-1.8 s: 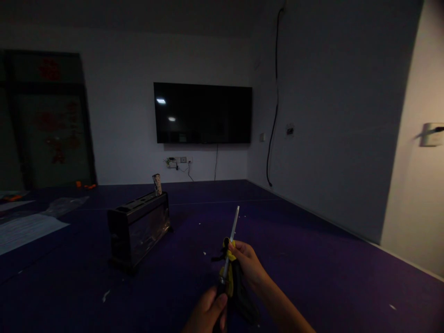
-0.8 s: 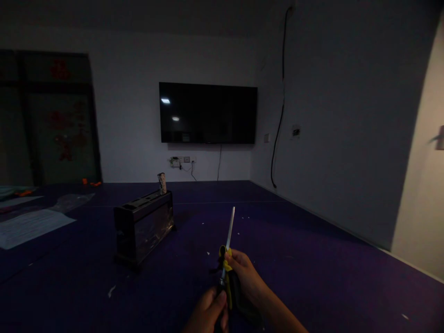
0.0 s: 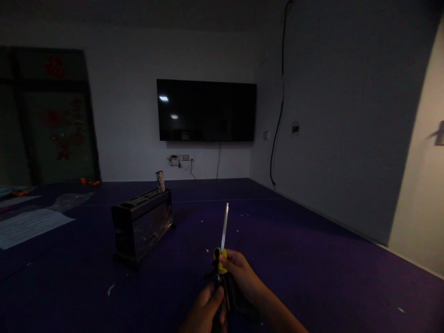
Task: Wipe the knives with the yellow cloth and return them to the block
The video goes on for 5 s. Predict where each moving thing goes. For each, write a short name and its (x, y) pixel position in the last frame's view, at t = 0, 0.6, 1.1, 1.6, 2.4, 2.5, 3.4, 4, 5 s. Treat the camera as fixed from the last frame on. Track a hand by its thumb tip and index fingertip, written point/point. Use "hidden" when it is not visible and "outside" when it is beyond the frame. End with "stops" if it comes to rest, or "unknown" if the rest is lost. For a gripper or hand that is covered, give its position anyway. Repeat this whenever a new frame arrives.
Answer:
black-handled knife: (221, 265) (221, 265) (225, 264) (230, 264) (233, 266) (233, 267) (228, 266) (224, 267) (235, 266)
yellow and gray cloth: (228, 282) (229, 282) (233, 281) (239, 276) (242, 276) (241, 275) (236, 278) (232, 280) (243, 276)
left hand: (221, 287)/(225, 290) (221, 289)/(228, 287) (224, 289)/(230, 295) (229, 293)/(231, 304) (230, 294)/(231, 309) (229, 293)/(231, 308) (224, 292)/(230, 305) (224, 292)/(230, 298) (231, 294)/(233, 308)
right hand: (219, 257)/(215, 265) (220, 252)/(216, 263) (225, 247)/(222, 258) (235, 238)/(232, 249) (241, 235)/(238, 244) (241, 235)/(238, 245) unknown

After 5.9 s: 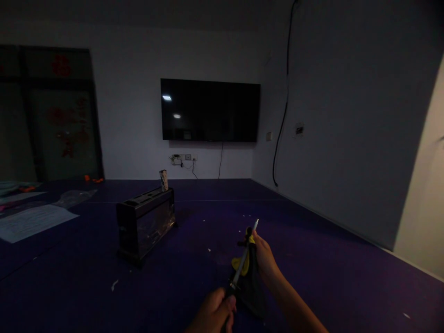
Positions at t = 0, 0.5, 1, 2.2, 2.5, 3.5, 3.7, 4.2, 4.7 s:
black-handled knife: (239, 270) (237, 269) (233, 266) (237, 267) (240, 267) (242, 268) (241, 268) (241, 268) (248, 271)
yellow and gray cloth: (248, 275) (246, 276) (240, 274) (245, 274) (248, 273) (251, 272) (250, 273) (250, 274) (260, 271)
right hand: (252, 230)/(247, 240) (247, 233)/(242, 244) (238, 238)/(233, 249) (245, 234)/(240, 244) (251, 231)/(245, 240) (256, 231)/(250, 240) (253, 232)/(247, 242) (253, 231)/(247, 241) (269, 227)/(263, 236)

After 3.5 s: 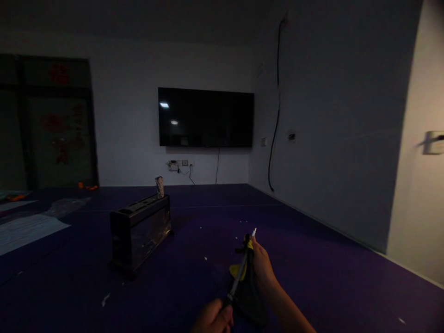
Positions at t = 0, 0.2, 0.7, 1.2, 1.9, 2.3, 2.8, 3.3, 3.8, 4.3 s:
black-handled knife: (238, 277) (237, 277) (237, 276) (244, 279) (244, 279) (243, 278) (239, 279) (245, 280) stops
yellow and gray cloth: (247, 280) (246, 281) (247, 282) (256, 279) (256, 280) (254, 280) (251, 281) (260, 278) stops
right hand: (251, 237)/(246, 246) (248, 239)/(243, 249) (248, 237)/(243, 248) (264, 233)/(259, 242) (264, 235)/(258, 243) (260, 236)/(255, 246) (255, 236)/(249, 246) (266, 232)/(261, 242) stops

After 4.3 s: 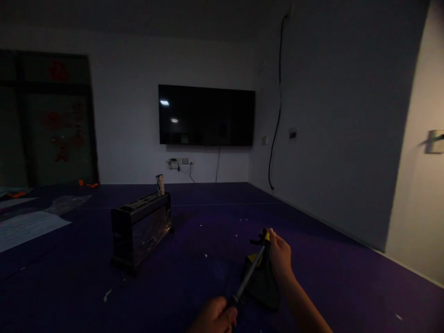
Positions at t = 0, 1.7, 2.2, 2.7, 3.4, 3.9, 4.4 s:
black-handled knife: (246, 277) hidden hidden (104, 191) (149, 168) (148, 185) (147, 182)
yellow and gray cloth: (262, 274) (264, 264) (263, 264) (263, 263) (261, 255) stops
right hand: (269, 230)/(264, 240) (249, 242)/(247, 246) (250, 242)/(249, 246) (250, 242)/(249, 247) (245, 245)/(242, 250) stops

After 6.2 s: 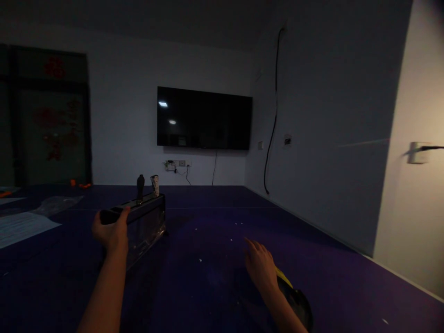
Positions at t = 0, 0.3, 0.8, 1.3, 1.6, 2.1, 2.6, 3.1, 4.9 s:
black-handled knife: (140, 191) (141, 178) (182, 173) (208, 177) (238, 171) (260, 186) (269, 193) stops
black knife block with clear sides: (137, 230) (141, 219) (178, 218) (207, 218) (237, 204) (264, 219) (267, 227) stops
left hand: (129, 207)/(113, 207) (121, 195)/(98, 194) (151, 189)/(145, 182) (176, 194)/(170, 181) (156, 186)/(152, 176) (162, 192)/(160, 192) (159, 194)/(156, 195) (156, 194)/(153, 196) (160, 199)/(164, 206)
right hand: (248, 250)/(244, 240) (228, 249)/(229, 231) (220, 203)/(224, 183) (242, 205)/(250, 181) (255, 201)/(279, 187) (267, 212)/(294, 206) (272, 217)/(301, 216) (269, 215)/(299, 212) unknown

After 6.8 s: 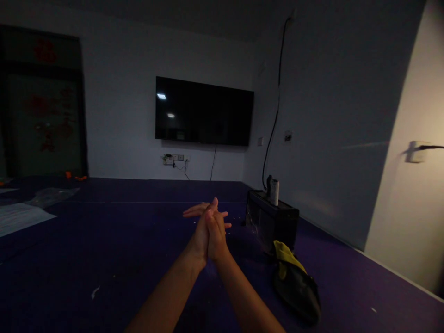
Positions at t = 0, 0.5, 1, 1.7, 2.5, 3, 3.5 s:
black-handled knife: (268, 189) (268, 189) (268, 189) (268, 189) (271, 188) (266, 161) (208, 174)
black knife block with clear sides: (271, 223) (271, 223) (271, 223) (271, 223) (269, 223) (253, 196) (206, 214)

